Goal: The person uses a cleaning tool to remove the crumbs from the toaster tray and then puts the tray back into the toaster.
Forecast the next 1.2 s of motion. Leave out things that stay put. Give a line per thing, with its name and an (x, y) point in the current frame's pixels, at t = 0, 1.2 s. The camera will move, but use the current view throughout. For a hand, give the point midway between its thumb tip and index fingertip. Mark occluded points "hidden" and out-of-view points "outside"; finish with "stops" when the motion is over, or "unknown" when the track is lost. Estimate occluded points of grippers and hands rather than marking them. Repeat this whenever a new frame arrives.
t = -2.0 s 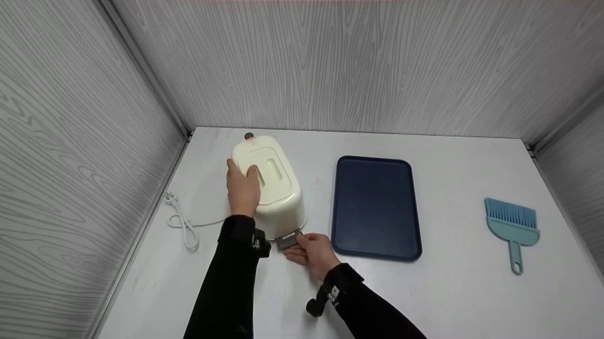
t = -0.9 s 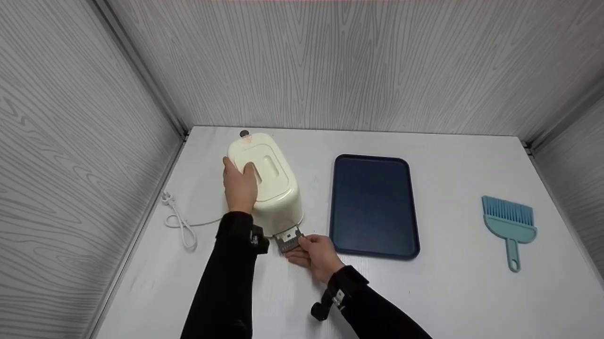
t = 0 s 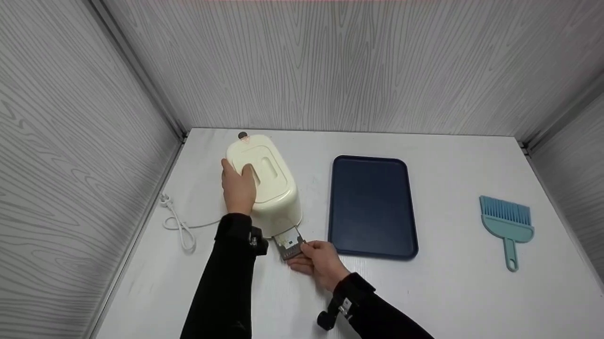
right hand: (296, 242) (302, 253)

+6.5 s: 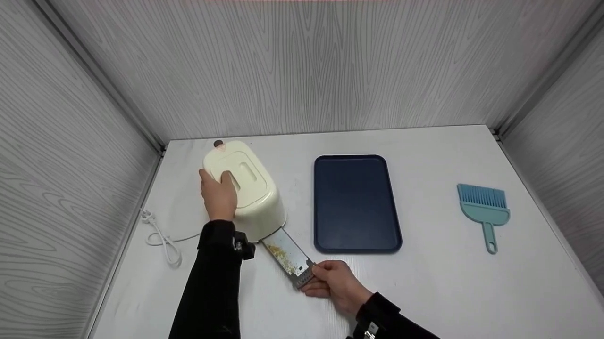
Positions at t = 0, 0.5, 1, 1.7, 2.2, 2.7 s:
metal crumb tray: hidden (291, 257) (292, 257) (300, 256) (306, 251) (314, 242)

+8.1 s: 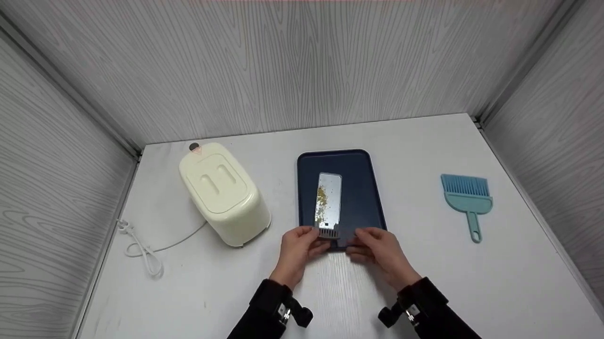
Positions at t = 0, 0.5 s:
right hand: (351, 227) (410, 209)

